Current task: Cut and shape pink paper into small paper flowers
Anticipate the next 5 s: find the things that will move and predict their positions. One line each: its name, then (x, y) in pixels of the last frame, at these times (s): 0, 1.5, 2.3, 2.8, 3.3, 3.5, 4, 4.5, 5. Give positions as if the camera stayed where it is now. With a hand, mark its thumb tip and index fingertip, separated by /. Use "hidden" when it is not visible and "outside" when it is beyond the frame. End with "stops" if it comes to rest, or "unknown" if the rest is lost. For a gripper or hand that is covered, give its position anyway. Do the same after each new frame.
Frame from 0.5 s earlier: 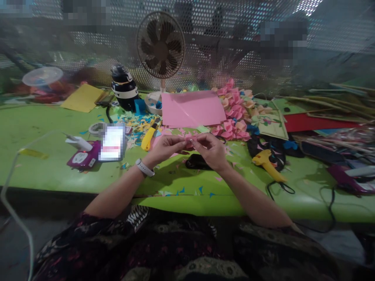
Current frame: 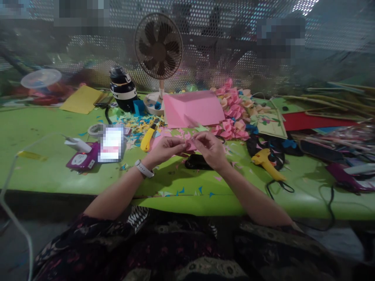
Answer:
black-handled scissors: hidden (212, 138) (201, 136) (193, 144) stops
small folded pink paper: (189, 142) (176, 132) (176, 134) stops
left hand: (190, 146)/(190, 148) (182, 133)/(177, 136) (182, 132)/(175, 137) (182, 131)/(177, 136) (182, 132)/(179, 135) (180, 130)/(177, 134) (181, 131)/(177, 135) (181, 130)/(177, 134) (179, 129)/(175, 133)
right hand: (193, 139)/(195, 141) (216, 143)/(219, 142) (198, 142)/(202, 143) (189, 149)/(196, 152) (189, 147)/(198, 151) stops

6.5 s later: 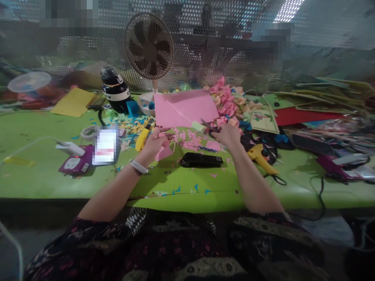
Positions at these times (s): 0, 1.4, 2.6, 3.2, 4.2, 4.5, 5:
small pink paper square: (213, 145) (212, 143) (187, 143) (184, 144) (185, 141) (182, 139) (184, 138)
left hand: (169, 139)/(170, 130) (170, 144)/(169, 140) (179, 139)/(181, 137) (178, 140)/(183, 138) (179, 137)/(175, 137) (177, 133)/(178, 135) (182, 141)/(182, 135)
right hand: (212, 133)/(217, 132) (208, 141)/(209, 139) (201, 119)/(193, 134) (189, 138)/(191, 139) (184, 145)/(178, 147) (186, 139)/(185, 140) (185, 139)/(189, 139)

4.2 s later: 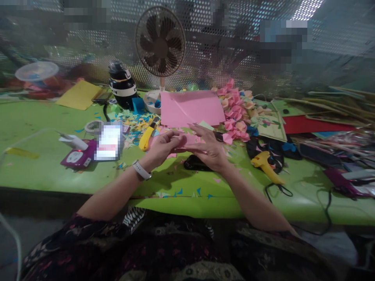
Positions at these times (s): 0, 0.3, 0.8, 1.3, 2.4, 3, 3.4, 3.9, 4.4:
left hand: (185, 138)/(181, 138) (184, 134)/(184, 136) (188, 142)/(187, 136) (190, 145)/(189, 137) (186, 135)/(181, 131) (187, 139)/(183, 145) (191, 144)/(186, 149) (190, 146)/(189, 148) (191, 148)/(192, 148)
right hand: (189, 147)/(183, 148) (192, 141)/(191, 142) (191, 141)/(195, 141) (192, 139)/(197, 143) (191, 140)/(197, 148) (195, 146)/(191, 138) (191, 147)/(190, 145) (190, 142)/(190, 143) (190, 143)/(191, 144)

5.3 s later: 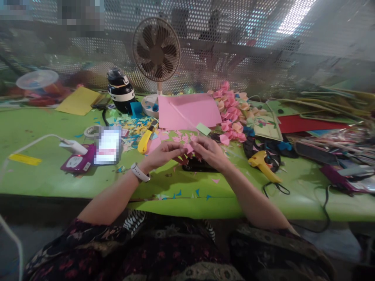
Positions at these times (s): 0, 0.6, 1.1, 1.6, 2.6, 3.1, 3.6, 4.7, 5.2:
black-handled scissors: (212, 136) (212, 136) (212, 136) (212, 136) (214, 137) (218, 140) (219, 123) (188, 143) (189, 142)
small pink paper square: (188, 148) (186, 150) (182, 140) (168, 133) (174, 135) stops
left hand: (188, 151)/(189, 155) (190, 155)/(186, 157) (185, 141)/(180, 142) (173, 130)/(170, 131) (177, 134)/(173, 135) (179, 135)/(175, 137) stops
right hand: (189, 142)/(195, 151) (188, 146)/(193, 155) (201, 132)/(202, 139) unknown

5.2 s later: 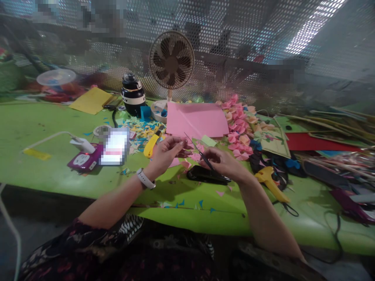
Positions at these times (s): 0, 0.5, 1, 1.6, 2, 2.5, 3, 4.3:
black-handled scissors: (200, 153) (200, 152) (201, 154) (202, 155) (207, 152) (216, 147) (218, 152) (215, 149)
left hand: (188, 141)/(185, 143) (188, 140)/(184, 143) (186, 140)/(183, 142) (188, 142)/(186, 144) (185, 141)/(184, 142) (179, 140)/(180, 139) (178, 141)/(181, 140) (180, 144)/(182, 144)
right hand: (197, 163)/(202, 161) (195, 162)/(202, 161) (196, 163)/(203, 162) (197, 163)/(206, 163) (201, 160)/(208, 161) (215, 150)/(218, 149) (215, 155)/(217, 154) (233, 155)/(236, 152)

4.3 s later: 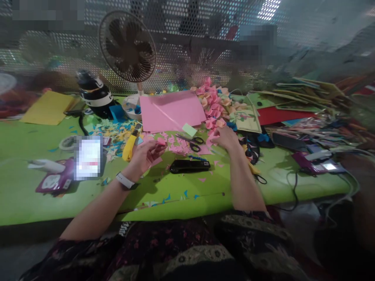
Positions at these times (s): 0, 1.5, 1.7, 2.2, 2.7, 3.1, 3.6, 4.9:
small pink paper square: (161, 144) (167, 150) (168, 151) (170, 148) stops
left hand: (158, 142)/(159, 142) (165, 146)/(163, 146) (167, 149)/(163, 144) (166, 146)/(163, 143) (167, 149)/(164, 142) (168, 151)/(165, 144) (168, 152)/(165, 145) (168, 149)/(167, 150)
right hand: (212, 140)/(214, 136) (166, 158)/(169, 156) (165, 157)/(172, 158) (169, 151)/(176, 152) (169, 151)/(174, 141) stops

